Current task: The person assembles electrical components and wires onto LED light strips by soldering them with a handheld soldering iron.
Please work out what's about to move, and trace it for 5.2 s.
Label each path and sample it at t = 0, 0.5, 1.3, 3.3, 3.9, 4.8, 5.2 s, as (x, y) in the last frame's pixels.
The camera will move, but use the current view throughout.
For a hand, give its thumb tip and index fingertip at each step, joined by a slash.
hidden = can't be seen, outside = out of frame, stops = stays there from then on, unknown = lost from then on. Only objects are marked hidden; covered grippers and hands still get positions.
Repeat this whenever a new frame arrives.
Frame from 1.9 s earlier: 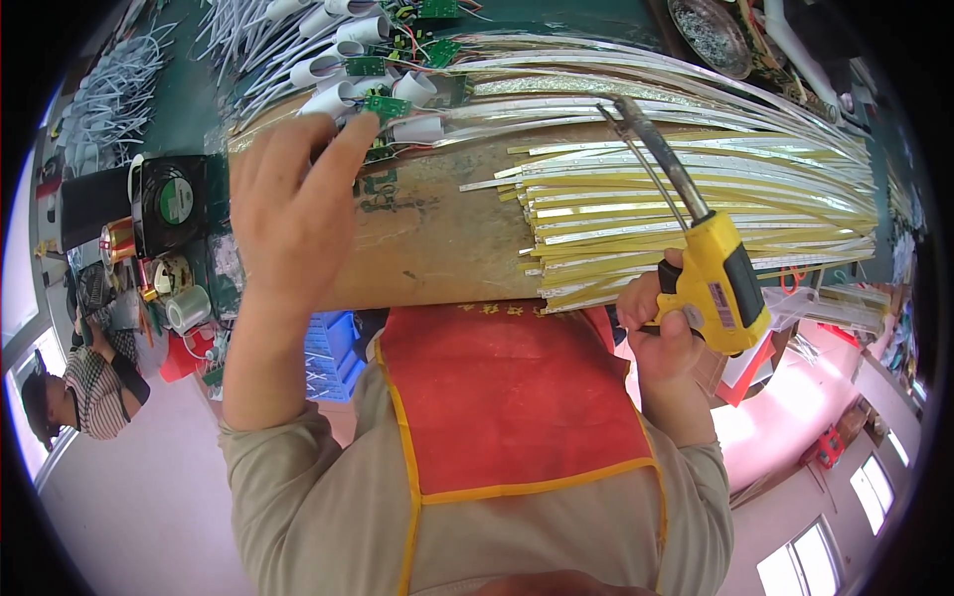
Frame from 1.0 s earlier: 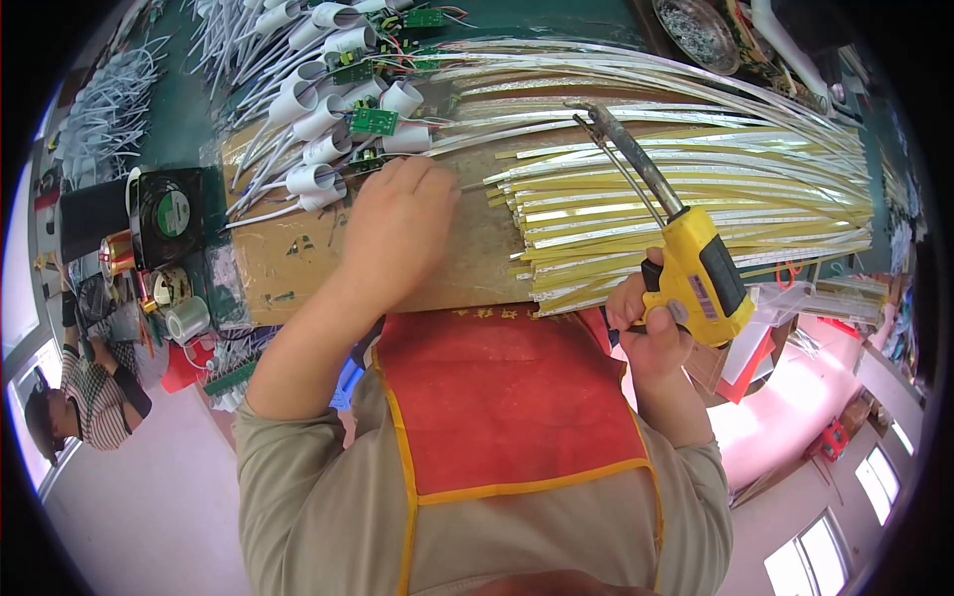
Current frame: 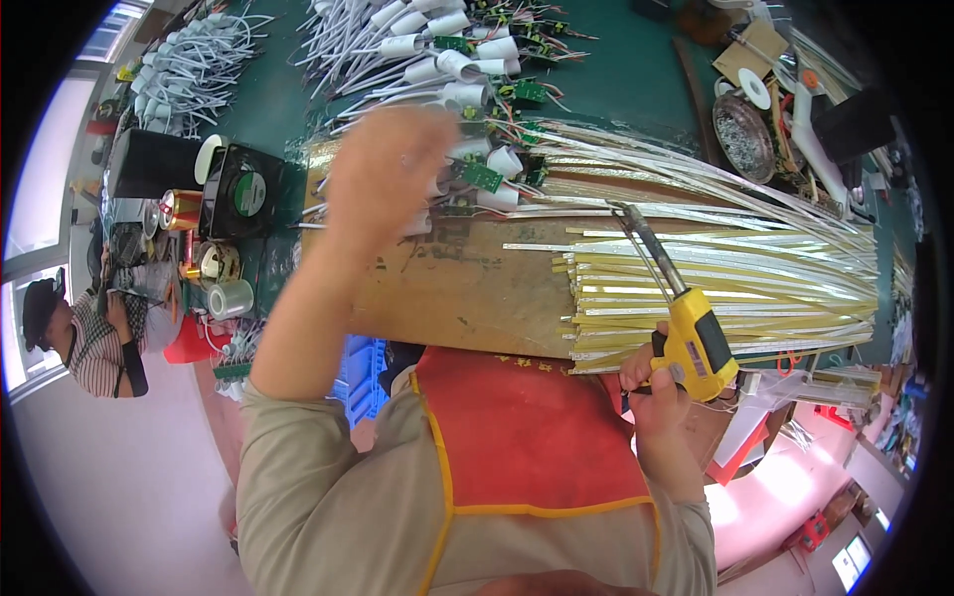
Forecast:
yellow soldering gun: (695, 335) (685, 338) (654, 345) (618, 342) stops
white socket with cable and circuit board: hidden (388, 45) (399, 262) stops
left hand: (445, 148)/(449, 127) (389, 68)/(391, 44) (470, 299)/(488, 280) (478, 261)/(493, 247) stops
right hand: (659, 375)/(658, 320) (649, 377)/(652, 324) (618, 391)/(620, 331) (585, 388)/(592, 351) (584, 385)/(594, 351) (590, 385)/(595, 338) (588, 385)/(590, 360)

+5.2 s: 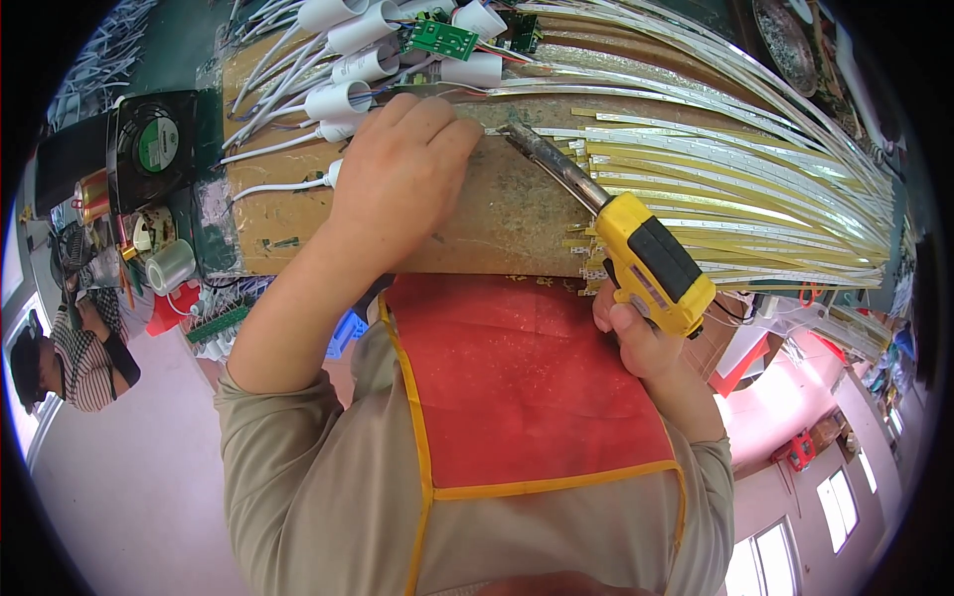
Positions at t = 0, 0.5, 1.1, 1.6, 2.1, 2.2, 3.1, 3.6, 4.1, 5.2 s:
left hand: (454, 151)/(465, 141) (454, 151)/(465, 139) (454, 150)/(471, 135) (460, 145)/(472, 132) (470, 135)/(473, 130) stops
right hand: (604, 310)/(604, 276) (604, 308)/(609, 250) (603, 310)/(608, 248) (603, 309)/(608, 253) (602, 307)/(608, 254) (600, 305)/(606, 251) (599, 306)/(605, 257) (606, 309)/(609, 244) (609, 313)/(617, 246) (602, 309)/(610, 251)

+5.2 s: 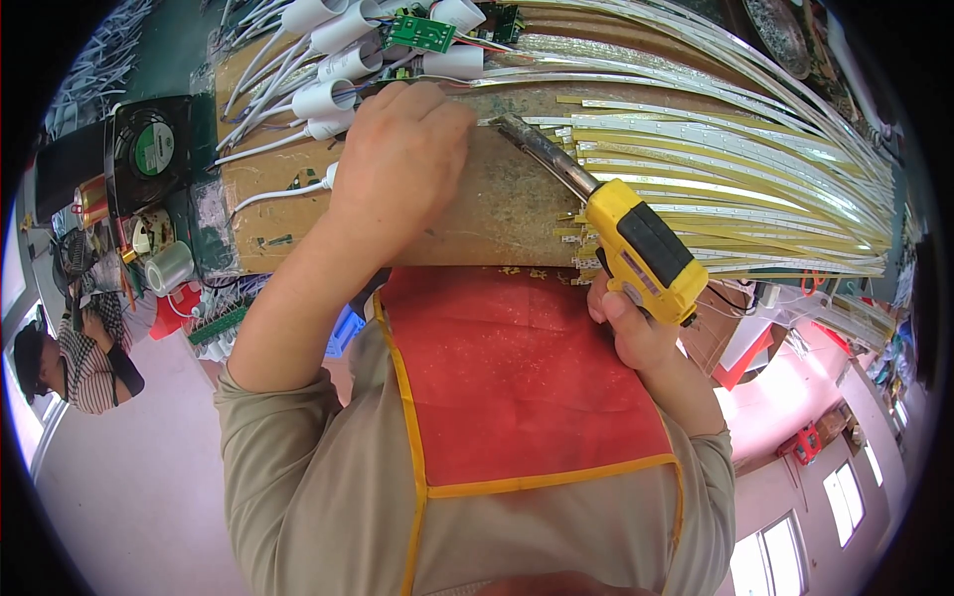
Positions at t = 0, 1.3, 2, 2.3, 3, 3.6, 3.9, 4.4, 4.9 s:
yellow soldering gun: (637, 238) (633, 235) (632, 236) (632, 235) (659, 249) (741, 258) (745, 256) (764, 251) (808, 284)
white socket with cable and circuit board: (331, 177) (330, 179) (334, 178) (334, 178) (334, 177) (332, 177) (330, 179) (345, 169) outside
long white LED strip: (689, 137) (689, 137) (689, 137) (689, 137) (689, 137) (689, 137) (689, 136) (701, 131) (738, 41)
right hand: (597, 299)/(604, 240) (597, 295)/(600, 246) (597, 299)/(602, 247) (596, 295)/(600, 250) (613, 311)/(613, 240) (696, 314)/(682, 230) (698, 311)/(689, 226) (725, 303)/(705, 219) (766, 324)/(759, 235)

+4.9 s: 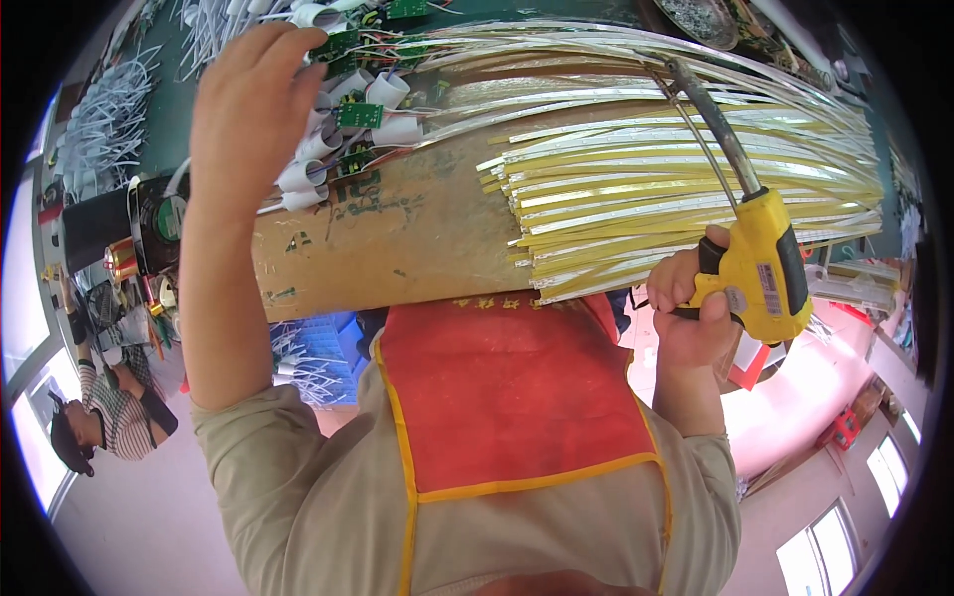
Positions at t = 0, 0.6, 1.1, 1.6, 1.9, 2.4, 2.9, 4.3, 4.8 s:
yellow soldering gun: (765, 253) (728, 239) (715, 237) (694, 234) (695, 233) (688, 236) (682, 239) (636, 250) (595, 262)
white socket with cable and circuit board: (309, 30) (293, 53) (293, 53) (293, 53) (293, 53) (293, 53) (293, 53) hidden hidden
white socket with cable and circuit board: hidden hidden hidden hidden hidden hidden (230, 11) (311, 236) (313, 237)
long white LED strip: hidden (687, 129) (671, 126) (659, 143) (656, 141) (647, 142) stops
left hand: (313, 64)/(319, 39) (493, 151)/(492, 139) (463, 158)/(458, 150) (414, 192)/(424, 178) (407, 190)/(415, 174) (261, 28)/(253, 8) (241, 2)/(230, 5) (402, 220)/(407, 203) (401, 218)/(409, 195)
right hand: (721, 305)/(707, 220) (686, 289)/(667, 216) (670, 294)/(655, 221) (655, 290)/(639, 220) (656, 292)/(643, 217) (648, 292)/(640, 223) (640, 294)/(633, 226) (595, 314)/(590, 244) (557, 329)/(561, 266)

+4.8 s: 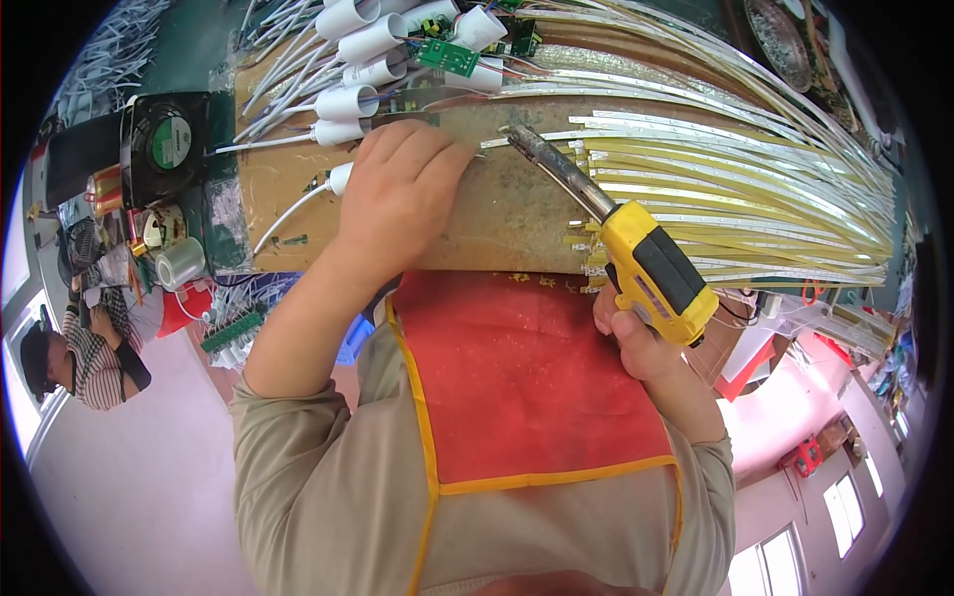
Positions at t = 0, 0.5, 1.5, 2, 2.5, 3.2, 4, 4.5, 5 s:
yellow soldering gun: (650, 259) (636, 259) (641, 257) (643, 256) (635, 256) (631, 255) (623, 249) (634, 255) (632, 256)

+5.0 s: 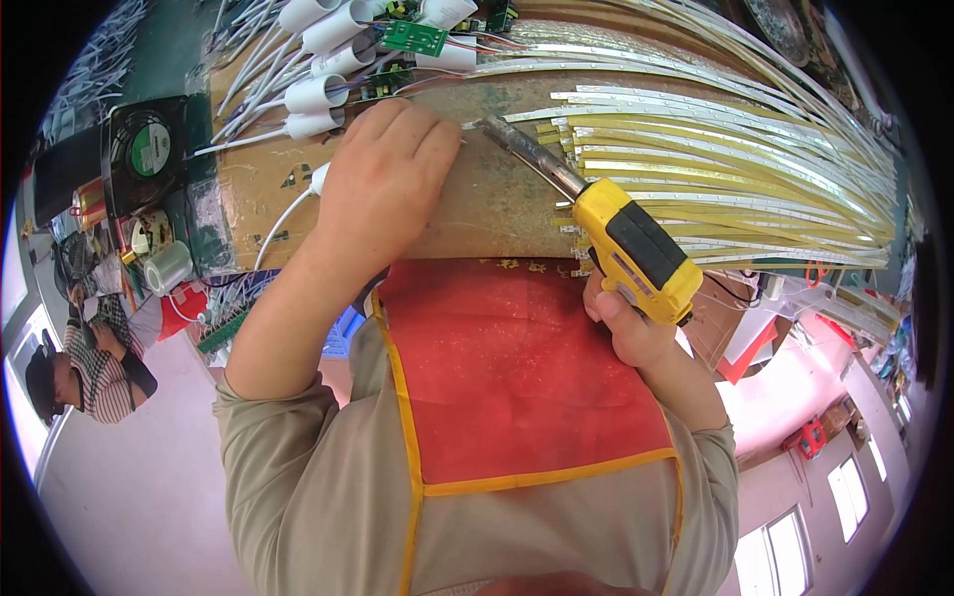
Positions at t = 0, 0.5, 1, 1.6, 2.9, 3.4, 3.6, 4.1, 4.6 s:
yellow soldering gun: (628, 238) (626, 236) (628, 236) (628, 236) (664, 243) (687, 242) (697, 241) (760, 254) (759, 254)
white socket with cable and circuit board: (320, 179) (319, 179) (318, 180) (320, 184) (320, 185) (319, 184) (319, 181) (287, 85) (287, 41)
long white LED strip: (671, 115) (671, 115) (671, 115) (671, 115) (671, 115) (680, 118) (681, 115) (723, 61) (708, 71)
left hand: (436, 159)/(449, 135) (436, 158)/(446, 136) (439, 142)/(447, 129) (449, 132)/(446, 127) (453, 129)/(447, 125) (450, 131)/(448, 126) (443, 139)/(445, 122) (351, 85)/(384, 37) (518, 128)/(548, 106)
right hand: (590, 299)/(594, 278) (590, 295)/(593, 270) (590, 295)/(592, 265) (593, 295)/(597, 240) (613, 307)/(619, 231) (630, 303)/(635, 226) (642, 300)/(644, 222) (708, 301)/(697, 214) (716, 302)/(704, 218)

